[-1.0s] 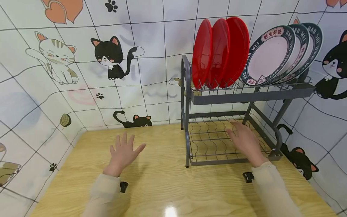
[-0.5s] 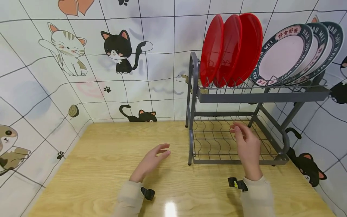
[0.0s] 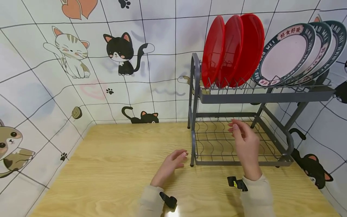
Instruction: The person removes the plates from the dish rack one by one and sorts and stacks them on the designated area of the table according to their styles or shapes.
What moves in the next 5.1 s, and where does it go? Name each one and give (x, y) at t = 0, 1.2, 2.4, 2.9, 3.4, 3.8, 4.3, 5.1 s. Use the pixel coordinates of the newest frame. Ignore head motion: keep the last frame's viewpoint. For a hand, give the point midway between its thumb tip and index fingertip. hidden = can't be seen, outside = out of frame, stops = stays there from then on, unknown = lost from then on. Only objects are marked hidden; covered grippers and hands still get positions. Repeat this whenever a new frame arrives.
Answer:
red plate: (213, 52) (213, 52) (214, 51) (214, 52) (214, 45) (229, 36) (256, 28) (232, 93)
left hand: (187, 152) (196, 156) stops
right hand: (235, 123) (236, 97) (219, 53) (221, 59) (224, 54) (239, 48) (257, 57) (244, 119)

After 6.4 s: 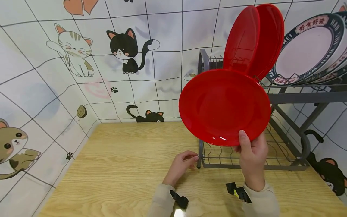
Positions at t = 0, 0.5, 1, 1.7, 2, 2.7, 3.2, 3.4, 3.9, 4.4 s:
red plate: (224, 107) (217, 112) (215, 115) (203, 129) (198, 138) (196, 141) (190, 141) (188, 140) (185, 140) (180, 134)
left hand: (200, 158) (187, 147) (175, 136) (170, 135) (172, 137) (171, 139) (166, 138) (164, 137) (161, 135) (157, 133)
right hand: (245, 131) (242, 129) (242, 130) (234, 130) (232, 131) (229, 131) (222, 133) (221, 132) (218, 133) (221, 132)

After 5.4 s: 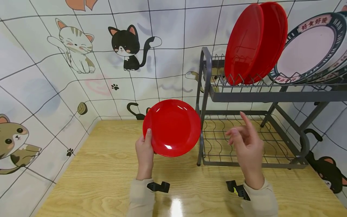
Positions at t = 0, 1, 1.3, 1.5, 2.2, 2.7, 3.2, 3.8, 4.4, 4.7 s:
red plate: (172, 128) (166, 130) (169, 132) (171, 134) (172, 136) stops
red plate: (244, 44) (244, 44) (244, 44) (244, 44) (244, 44) (244, 45) (244, 44) (243, 43) (245, 41) (249, 38)
left hand: (154, 130) (155, 136) (158, 138) (161, 141) (166, 143) (167, 144) (169, 144) stops
right hand: (239, 123) (253, 111) (265, 94) (272, 84) (268, 50) (258, 46) (257, 55) (255, 59) (258, 57) (260, 56)

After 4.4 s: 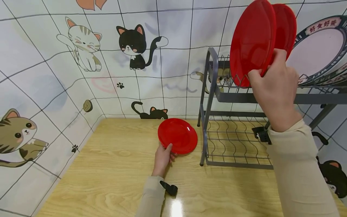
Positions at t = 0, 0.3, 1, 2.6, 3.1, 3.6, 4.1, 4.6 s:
red plate: (253, 42) (257, 39) (274, 33) (293, 31) (289, 48) (280, 75) (263, 100) (258, 106)
left hand: (174, 145) (175, 145) (171, 144) (165, 144) (166, 144) (165, 146) (163, 146) (161, 146)
right hand: (265, 58) (268, 57) (273, 55) (284, 63) (285, 84) (270, 113) (256, 131) (253, 135)

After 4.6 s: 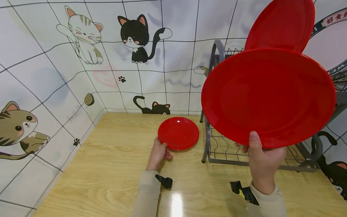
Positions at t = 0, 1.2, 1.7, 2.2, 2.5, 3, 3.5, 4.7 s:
red plate: (268, 98) (222, 111) (209, 122) (203, 127) (202, 128) (201, 129) (197, 131) (180, 123)
left hand: (164, 141) (170, 127) (170, 123) (173, 123) (174, 126) (174, 128) (172, 127) (157, 123)
right hand: (261, 129) (241, 134) (235, 136) (229, 137) (229, 135) (228, 136) (223, 134) (246, 124)

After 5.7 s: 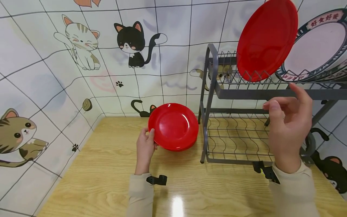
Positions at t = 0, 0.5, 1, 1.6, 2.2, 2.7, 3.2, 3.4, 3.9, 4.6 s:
red plate: (173, 126) (174, 129) (174, 130) (174, 133) (173, 134) (172, 134) (173, 134) (173, 134) stops
red plate: (267, 40) (267, 40) (267, 40) (267, 40) (266, 39) (264, 40) (265, 41) (265, 40) (268, 37) (274, 33)
left hand: (156, 129) (158, 134) (161, 136) (162, 139) (161, 140) (161, 140) (160, 139) (161, 139) (161, 139) (162, 141)
right hand: (285, 93) (301, 69) (305, 47) (291, 43) (288, 44) (284, 50) (287, 49) (289, 50) (289, 47) (291, 46)

